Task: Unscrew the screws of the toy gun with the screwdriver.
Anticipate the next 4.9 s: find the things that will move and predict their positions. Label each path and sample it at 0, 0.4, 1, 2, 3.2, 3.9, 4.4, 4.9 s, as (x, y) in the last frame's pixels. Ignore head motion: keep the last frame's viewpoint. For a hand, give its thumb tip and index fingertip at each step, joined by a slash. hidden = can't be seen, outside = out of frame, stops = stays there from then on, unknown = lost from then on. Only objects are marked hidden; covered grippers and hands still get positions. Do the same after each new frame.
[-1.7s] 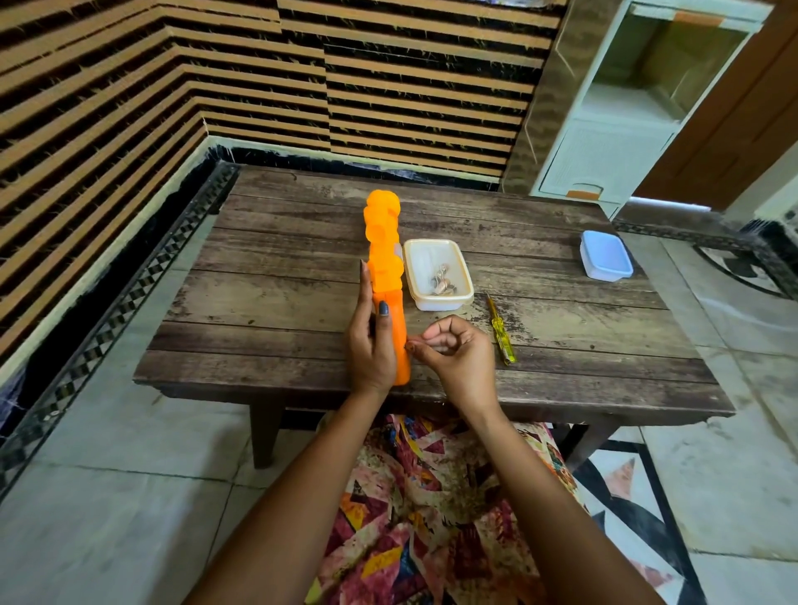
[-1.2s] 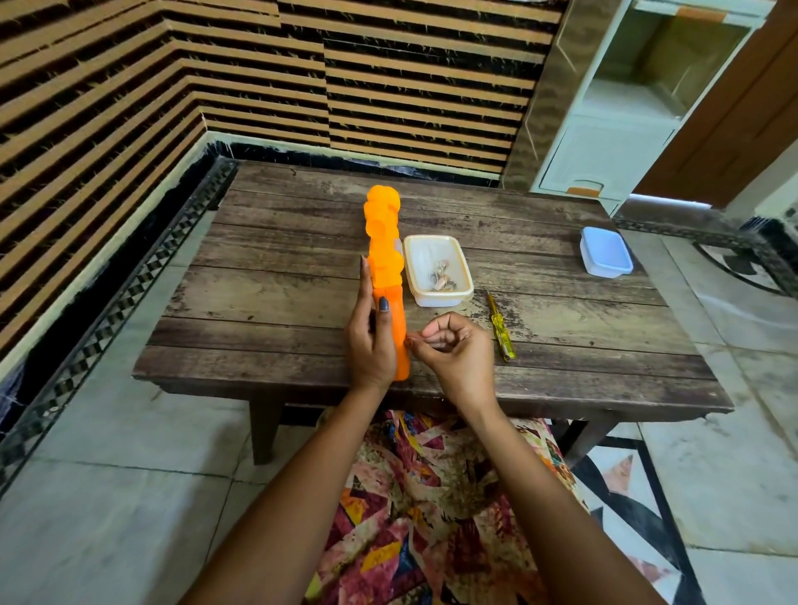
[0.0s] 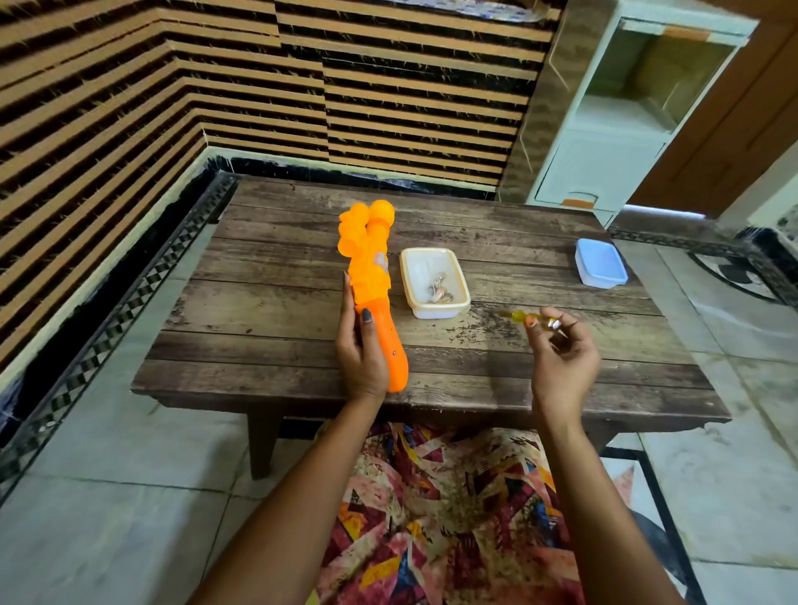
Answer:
yellow screwdriver: (530, 319) (445, 335) (445, 335) (446, 334) (424, 331) (433, 337) stops
left hand: (367, 305)/(347, 283) (366, 309)/(348, 283) (370, 302)/(348, 281) (362, 311)/(344, 282) (357, 311)/(338, 285) stops
right hand: (533, 318)/(542, 307) (466, 321)/(465, 311) (467, 322)/(465, 312) (472, 327)/(463, 303) (445, 308)/(446, 287) (459, 318)/(448, 302) (438, 322)/(443, 304) (447, 317)/(457, 296)

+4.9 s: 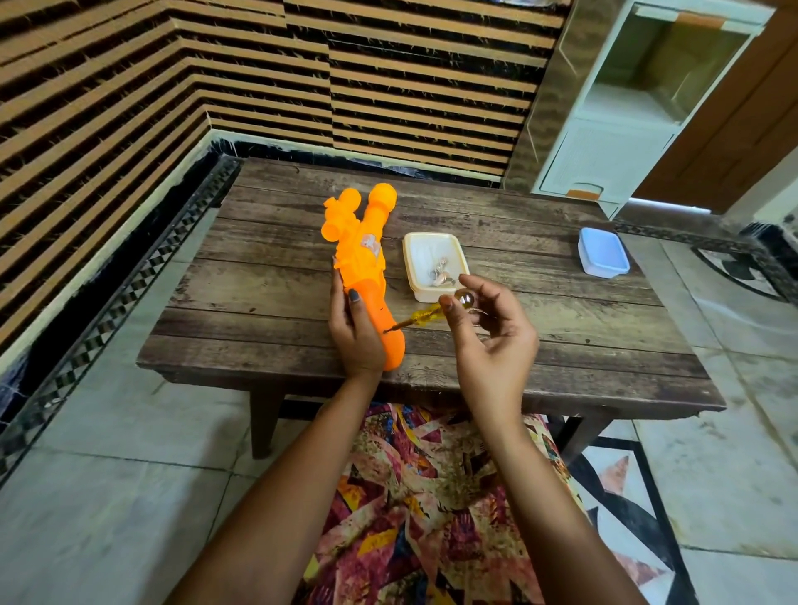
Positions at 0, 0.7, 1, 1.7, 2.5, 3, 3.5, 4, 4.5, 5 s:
orange toy gun: (362, 267) (359, 267) (359, 266) (360, 267) (360, 266) (363, 267) (364, 267) (379, 267) (398, 266) (407, 265)
yellow screwdriver: (430, 314) (428, 320) (421, 317) (423, 311) (415, 314) (421, 317) (525, 329) (515, 326) stops
left hand: (354, 291)/(336, 269) (353, 291)/(333, 269) (352, 290)/(335, 269) (353, 290)/(334, 267) (354, 290)/(335, 269) (357, 291)/(338, 268) (357, 291)/(339, 268) (387, 286)/(377, 274) (396, 289)/(380, 262) (408, 289)/(388, 260)
right hand: (449, 297)/(459, 276) (451, 311)/(440, 285) (438, 306)/(446, 281) (451, 309)/(439, 277) (426, 299)/(430, 283) (435, 310)/(437, 285) (531, 340)/(535, 338) (481, 340)/(479, 323) (409, 339)/(406, 323) (413, 339)/(411, 325)

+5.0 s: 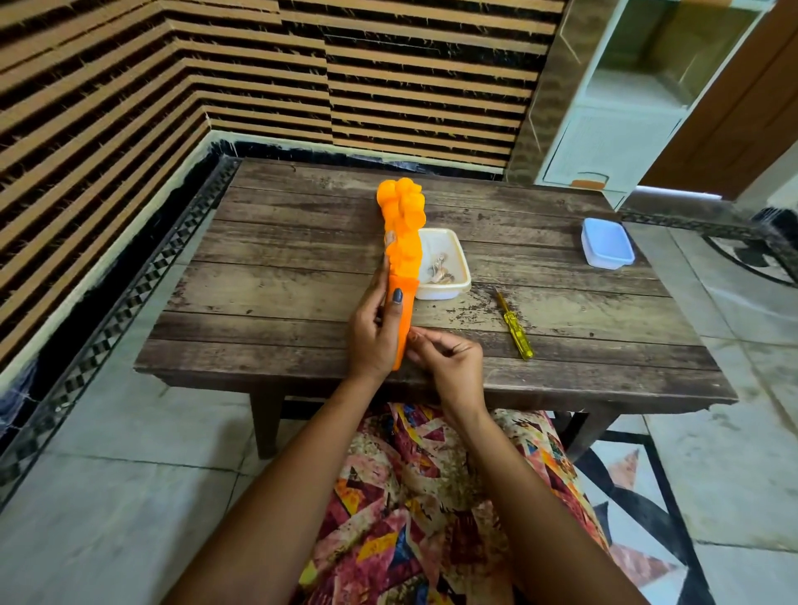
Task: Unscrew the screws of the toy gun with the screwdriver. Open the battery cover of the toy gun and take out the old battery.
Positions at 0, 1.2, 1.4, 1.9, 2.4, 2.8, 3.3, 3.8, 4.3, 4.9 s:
orange toy gun: (403, 263) (410, 261) (399, 262) (390, 262) (384, 262) (384, 263) (370, 264) (364, 264) (358, 261) (344, 262)
left hand: (404, 288)/(384, 259) (409, 291)/(389, 256) (396, 290)/(378, 259) (386, 290)/(371, 262) (379, 292)/(365, 264) (381, 293)/(365, 265) (369, 284)/(361, 264) (361, 292)/(348, 275) (351, 295)/(353, 274) (385, 297)/(358, 285)
right hand: (412, 339)/(409, 324) (416, 336)/(422, 326) (409, 336)/(414, 328) (404, 338)/(406, 329) (401, 342)/(396, 330) (405, 338)/(393, 326) (516, 297)/(511, 295) (529, 316)/(526, 313) (539, 302)/(537, 284) (369, 346)/(386, 301)

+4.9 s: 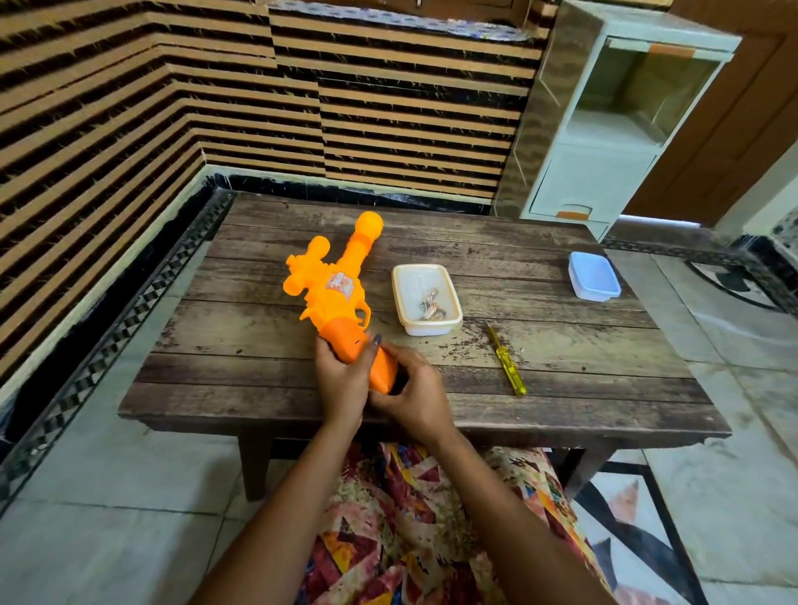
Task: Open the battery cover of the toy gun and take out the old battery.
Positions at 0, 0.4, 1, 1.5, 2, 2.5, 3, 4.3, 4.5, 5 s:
yellow screwdriver: (506, 362) (506, 362) (506, 362) (506, 362) (506, 362) (506, 362) (506, 362) (417, 369) (416, 368) (420, 382)
orange battery cover: (372, 361) (371, 363) (373, 366) (372, 367) (328, 380) (267, 356) (254, 359) stops
left hand: (377, 335)/(351, 323) (368, 338)/(348, 322) (364, 342)/(350, 328) (366, 342)/(347, 334) (330, 357)/(314, 333) (266, 326)/(256, 304) (351, 325)/(314, 305) (366, 332)/(316, 301) (366, 323)/(311, 290) (357, 320)/(313, 291)
right hand: (362, 386)/(378, 339) (359, 388)/(378, 340) (361, 390)/(374, 340) (357, 389)/(375, 341) (358, 389)/(378, 343) (362, 386)/(386, 341) (370, 390)/(384, 340) (420, 366)/(413, 359) (415, 366)/(411, 360) (419, 382)/(415, 373)

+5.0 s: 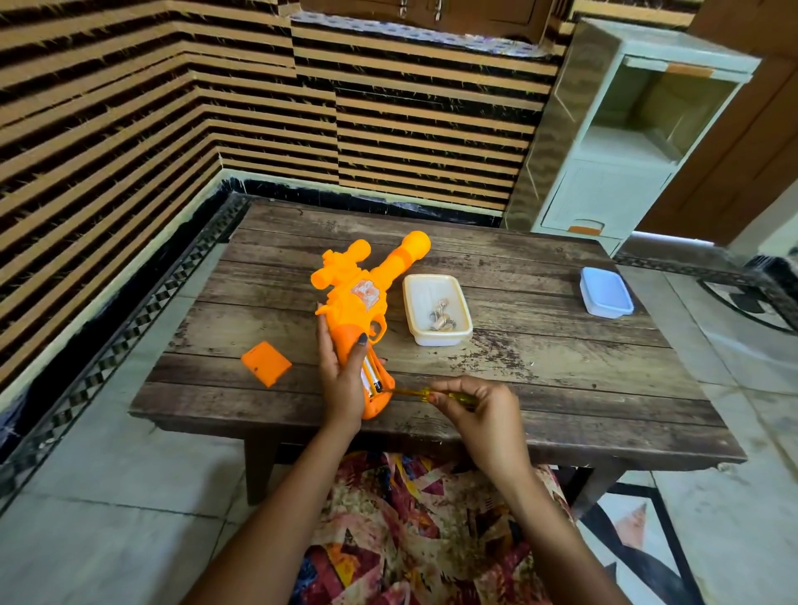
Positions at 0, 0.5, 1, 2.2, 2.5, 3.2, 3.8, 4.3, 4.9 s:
yellow screwdriver: (430, 394) (432, 401) (421, 380) (465, 393) stops
AA battery: (373, 377) (369, 371) (369, 371) (374, 375) (375, 376) (368, 367) (379, 365) (508, 359) (513, 367)
left hand: (369, 329)/(326, 299) (365, 328)/(311, 304) (363, 326)/(310, 307) (367, 343)/(321, 303) (369, 340)/(323, 298) (363, 343)/(313, 301) (365, 344)/(319, 305) (360, 341)/(311, 304) (358, 341)/(310, 305)
right hand: (428, 394)/(425, 385) (432, 404)/(430, 395) (427, 381)/(422, 374) (398, 391)/(389, 372) (392, 387)/(382, 377) (387, 388)/(378, 374) (389, 380)/(389, 374) (511, 364)/(516, 365) (504, 374)/(518, 370)

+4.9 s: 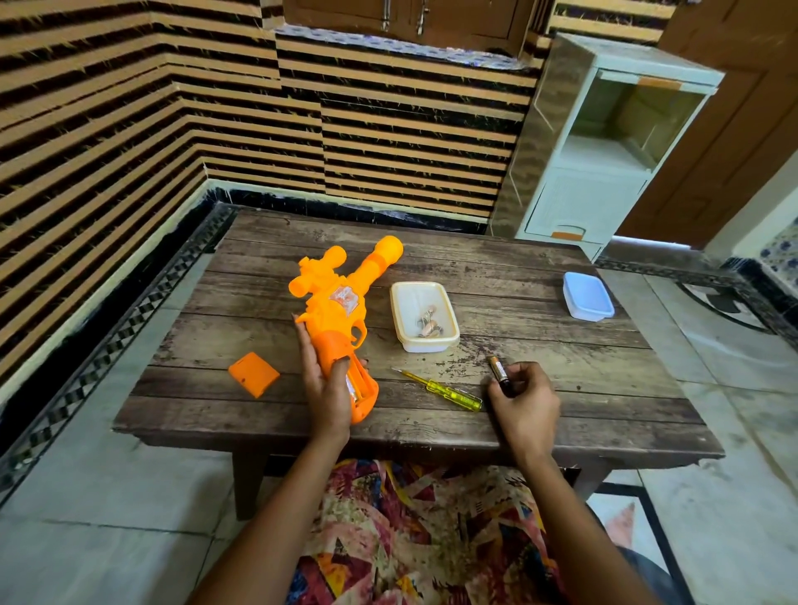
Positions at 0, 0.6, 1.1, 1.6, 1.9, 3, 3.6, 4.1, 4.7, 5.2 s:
yellow screwdriver: (444, 392) (444, 392) (444, 392) (444, 393) (428, 380) (387, 383) (389, 407) (388, 409) (387, 412) (401, 404)
AA battery: (350, 389) (352, 389) (351, 388) (347, 384) (346, 383) (347, 383) (335, 376) (342, 379) (336, 375) (357, 370)
left hand: (346, 349)/(297, 314) (346, 345)/(296, 313) (343, 349)/(291, 317) (336, 339)/(294, 310) (333, 328)/(296, 308) (322, 331)/(289, 310) (307, 340)/(282, 324) (313, 341)/(286, 323) (307, 339)/(281, 325) (344, 345)/(284, 322)
right hand: (491, 378)/(504, 373) (499, 379)/(510, 375) (496, 382)/(513, 378) (440, 397)/(451, 375) (446, 391)/(437, 373) (398, 369)/(391, 372) (398, 406)/(389, 393) (404, 407)/(395, 399) (399, 406)/(391, 396) (412, 404)/(404, 394)

